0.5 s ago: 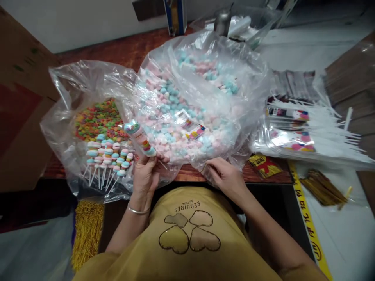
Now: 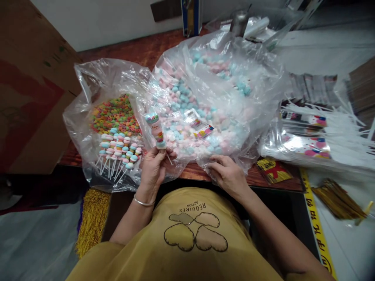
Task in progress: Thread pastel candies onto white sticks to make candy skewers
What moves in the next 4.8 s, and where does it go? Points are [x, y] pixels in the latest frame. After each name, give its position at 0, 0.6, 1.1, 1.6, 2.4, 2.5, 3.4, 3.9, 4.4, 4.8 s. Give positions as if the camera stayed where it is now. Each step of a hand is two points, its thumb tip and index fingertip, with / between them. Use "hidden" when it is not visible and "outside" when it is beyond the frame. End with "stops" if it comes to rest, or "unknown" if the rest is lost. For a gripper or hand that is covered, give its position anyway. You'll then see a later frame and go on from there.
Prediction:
wrapped pastel candy skewer: [158, 133] [161, 132] [190, 133] [192, 131] [194, 127] [192, 126] [171, 144] [166, 141] [169, 140] [165, 150]
gold twist tie: hidden [205, 147] [185, 143] [181, 144] [182, 143] [181, 142] [184, 144] [173, 157] [173, 156] [174, 150]
left hand: [167, 149]/[165, 149] [169, 145]/[167, 147] [177, 143]/[182, 145] [176, 146]/[181, 142] [181, 147]/[185, 145] [179, 146]/[183, 146] [161, 137]/[154, 123] [135, 134]/[176, 137] [137, 148]/[174, 130] [149, 159]/[179, 151]
right hand: [210, 169]/[206, 169] [206, 145]/[206, 143] [193, 150]/[191, 151] [182, 148]/[185, 154] [186, 145]/[187, 150] [184, 146]/[186, 153] [186, 143]/[184, 146] [178, 157]/[173, 159] [176, 155]/[177, 160] [175, 152]/[179, 155]

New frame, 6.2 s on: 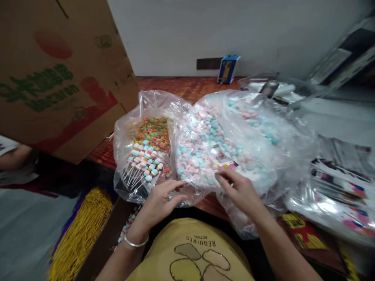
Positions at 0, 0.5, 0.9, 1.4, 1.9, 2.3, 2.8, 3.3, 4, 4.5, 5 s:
clear printed candy wrapper: [223, 162] [223, 158] [226, 170] [215, 178] [216, 178] [215, 177] [213, 172] [212, 171] [215, 173] [214, 174] [205, 170]
left hand: [183, 195]/[186, 183] [206, 197]/[212, 189] [234, 193]/[231, 173] [222, 177]/[217, 179] [219, 174]/[213, 177] [221, 174]/[215, 176] [211, 168]/[207, 170] [211, 168]/[205, 169] [216, 171]/[210, 172] [217, 172]/[211, 174] [202, 165]/[200, 169]
right hand: [217, 175]/[215, 178] [234, 158]/[232, 162] [235, 162]/[232, 168] [228, 183]/[227, 185] [228, 182]/[231, 193] [228, 180]/[226, 180] [227, 183]/[235, 172] [229, 183]/[231, 178] [224, 181]/[215, 178] [224, 182]/[216, 176] [229, 187]/[224, 178]

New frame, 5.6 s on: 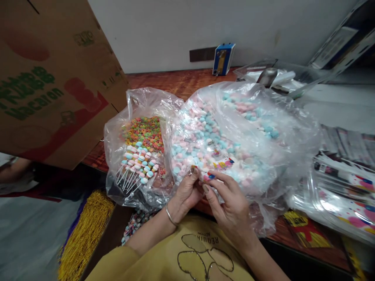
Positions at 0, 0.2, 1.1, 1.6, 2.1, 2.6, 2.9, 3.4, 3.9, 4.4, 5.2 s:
clear printed candy wrapper: [202, 175] [202, 175] [85, 214] [104, 198] [144, 169] [161, 168] [166, 169] [174, 167] [179, 167] [182, 167] [186, 166]
pastel candy skewer: [149, 175] [149, 175] [149, 175] [147, 172] [164, 174] [189, 177] [194, 179] [198, 181] [201, 181] [197, 182] [196, 180]
left hand: [199, 170]/[198, 172] [198, 167]/[198, 172] [68, 213]/[81, 215] [90, 195]/[100, 202] [135, 163]/[136, 171] [157, 161]/[155, 167] [164, 161]/[160, 165] [174, 161]/[170, 163] [182, 162]/[177, 163] [186, 159]/[184, 160] [189, 154]/[191, 156]
right hand: [209, 187]/[204, 180] [206, 185]/[205, 176] [147, 190]/[146, 193] [141, 183]/[140, 182] unknown

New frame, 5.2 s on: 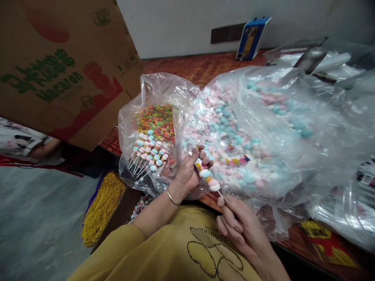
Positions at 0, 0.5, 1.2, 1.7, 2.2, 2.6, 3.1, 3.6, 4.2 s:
clear printed candy wrapper: [197, 159] [199, 161] [204, 164] [208, 164] [204, 160] [208, 163] [210, 163] [213, 165] [208, 160]
pastel candy skewer: [206, 174] [205, 172] [210, 174] [212, 169] [212, 169] [214, 171] [214, 168] [214, 171] [211, 169]
left hand: [201, 147]/[202, 149] [202, 147]/[204, 151] [202, 149]/[206, 156] [211, 156]/[213, 162] [207, 142]/[206, 144] [208, 144]/[212, 149] [214, 149]/[214, 150] [221, 153]/[222, 153] [208, 144]/[214, 145]
right hand: [223, 196]/[216, 207] [221, 195]/[214, 196] [225, 193]/[221, 196] [218, 191]/[215, 187] [225, 191]/[222, 186] [225, 188]/[220, 196] [225, 190]/[224, 186] [222, 188]/[220, 197] [228, 196]/[217, 202]

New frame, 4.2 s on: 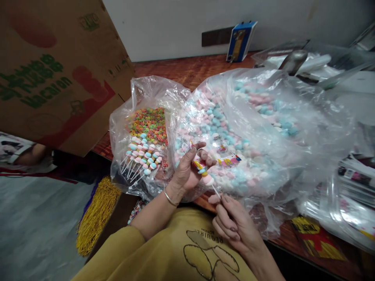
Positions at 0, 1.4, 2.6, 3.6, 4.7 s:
left hand: [197, 146]/[203, 147] [202, 144]/[206, 155] [205, 145]/[206, 155] stops
right hand: [219, 197]/[209, 203] [220, 197]/[214, 185] [218, 193]/[217, 188] [216, 189]/[213, 189] [217, 186]/[212, 190]

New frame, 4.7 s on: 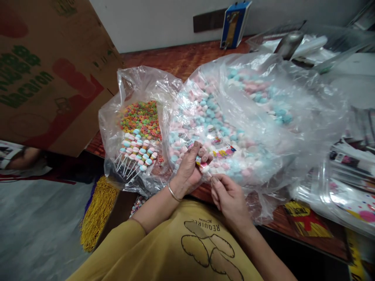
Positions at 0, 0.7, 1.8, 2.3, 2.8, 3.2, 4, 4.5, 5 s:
clear printed candy wrapper: [196, 156] [200, 154] [201, 155] [201, 153] [196, 156] [210, 155] [212, 147] [209, 152] [210, 151]
pastel candy skewer: [200, 162] [205, 159] [204, 161] [202, 157] [195, 155] [208, 154] [211, 148] [208, 152] [210, 152]
left hand: [200, 138]/[200, 148] [206, 144]/[205, 148] [209, 144]/[205, 150] [210, 147]/[206, 153] [197, 141]/[196, 142] [217, 157]/[216, 155] [219, 166]/[217, 166] [218, 166]/[214, 167] [221, 169]/[219, 171]
right hand: [212, 178]/[207, 182] [215, 178]/[211, 174] stops

